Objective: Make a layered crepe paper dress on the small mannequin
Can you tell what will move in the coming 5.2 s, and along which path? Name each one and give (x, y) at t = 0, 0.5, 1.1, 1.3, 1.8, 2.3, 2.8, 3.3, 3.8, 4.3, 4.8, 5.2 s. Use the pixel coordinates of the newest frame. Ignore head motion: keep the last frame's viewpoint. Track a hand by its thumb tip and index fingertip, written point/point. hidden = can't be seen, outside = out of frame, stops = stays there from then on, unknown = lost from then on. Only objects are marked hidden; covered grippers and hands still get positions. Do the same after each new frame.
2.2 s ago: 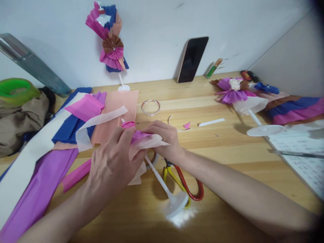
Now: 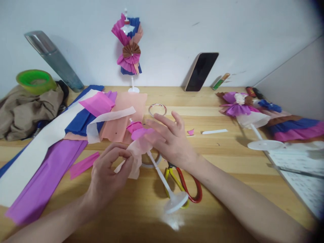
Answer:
left hand: (129, 155)/(131, 162) (141, 153)/(143, 142) (134, 133)/(136, 140) (133, 135)/(136, 138) (133, 138)/(136, 137) (136, 135)/(134, 140) (130, 137)/(140, 132) (130, 136)/(142, 136) (134, 135)/(143, 137) (135, 135)/(136, 132) (139, 151)/(146, 155) (134, 147)/(139, 145)
right hand: (154, 135)/(148, 141) (156, 132)/(150, 133) (157, 128)/(156, 131) (156, 131)/(156, 133) (161, 132)/(156, 133) (165, 133)/(160, 136) (160, 131)/(153, 126) (168, 138)/(154, 129) (156, 132)/(155, 132) (154, 134)/(154, 133) (162, 129)/(157, 122) (168, 139)/(172, 143)

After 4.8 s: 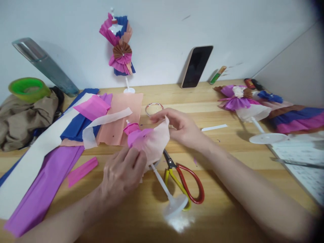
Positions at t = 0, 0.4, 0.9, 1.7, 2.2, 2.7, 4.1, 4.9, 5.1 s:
small white mannequin with magenta, purple and pale pink paper dress: (145, 147) (143, 149) (142, 146) (139, 144) (140, 144) (138, 143) (135, 148) stops
left hand: (135, 155)/(142, 158) (129, 150)/(135, 148) (126, 150)/(128, 154) (130, 145)/(128, 155) (122, 139)/(127, 128) (131, 138)/(129, 127) (118, 149)/(119, 158) (129, 157)/(135, 161) (128, 159)/(135, 165)
right hand: (157, 130)/(152, 123) (165, 139)/(170, 143) (162, 159)/(160, 166) (140, 153)/(136, 158) (148, 144)/(150, 146) (134, 137)/(134, 130) (136, 135)/(136, 134) (136, 136)/(134, 138) (137, 137)/(136, 136)

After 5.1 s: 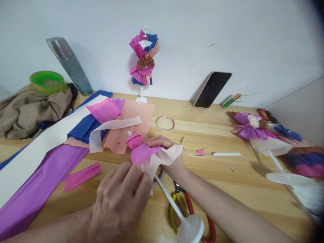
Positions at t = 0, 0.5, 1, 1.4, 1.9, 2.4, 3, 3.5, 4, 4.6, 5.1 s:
small white mannequin with magenta, purple and pale pink paper dress: (149, 164) (150, 163) (152, 161) (152, 160) (151, 159) (150, 163) (149, 164) (151, 158) (148, 158) (150, 150) (153, 170)
left hand: (141, 176)/(146, 184) (141, 171)/(145, 183) (143, 172)/(152, 167) (145, 167)/(150, 163) (149, 177)/(155, 170) (137, 206)/(128, 159) (107, 181)/(115, 175) (117, 150)/(130, 157) (134, 158)/(133, 163) (142, 158)/(140, 161) (140, 181)/(154, 178)
right hand: (149, 150)/(149, 149) (155, 149)/(159, 147) (161, 149)/(170, 149) (164, 149)/(174, 152) (179, 152)/(175, 148) (183, 153)/(176, 145) (160, 185)/(166, 198) (148, 176)/(142, 167) unknown

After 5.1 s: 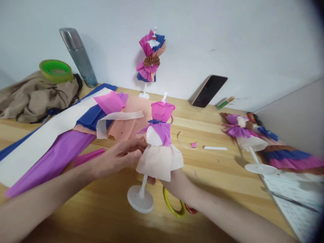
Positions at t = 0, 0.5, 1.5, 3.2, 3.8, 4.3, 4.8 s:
small white mannequin with magenta, purple and pale pink paper dress: (156, 150) (159, 163) (141, 157) stops
thin white tape roll: hidden (143, 163) (117, 167) (115, 168) stops
left hand: (146, 155)/(156, 157) (137, 188)/(138, 194) (118, 178)/(118, 179) (134, 144)/(137, 151) (131, 144)/(139, 144) unknown
right hand: (146, 156)/(140, 161) (146, 177)/(147, 177) (152, 180)/(165, 197) (145, 179)/(140, 181) (147, 180)/(145, 185) (145, 174)/(138, 175) (151, 167)/(146, 168)

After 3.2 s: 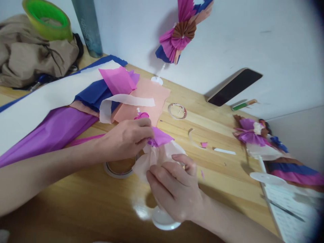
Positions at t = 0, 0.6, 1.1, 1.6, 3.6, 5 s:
left hand: (147, 135)/(148, 143) (143, 134)/(153, 137) unknown
right hand: (158, 179)/(149, 178) (160, 180)/(154, 183) (158, 173)/(149, 172) (166, 165)/(159, 165) (172, 165)/(161, 164) (165, 168)/(159, 168)

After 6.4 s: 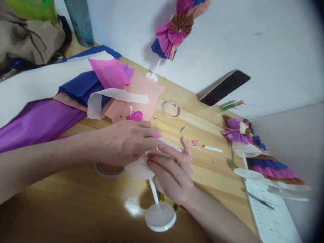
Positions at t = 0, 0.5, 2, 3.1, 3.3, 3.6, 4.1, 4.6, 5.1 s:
small white mannequin with magenta, purple and pale pink paper dress: (146, 159) (146, 158) (145, 150) (142, 149) stops
right hand: (156, 167)/(146, 165) (157, 166)/(148, 166) (146, 166)/(137, 165) (163, 157)/(156, 155) (162, 150)/(157, 150) (152, 149)/(150, 142) (157, 140)/(148, 144) stops

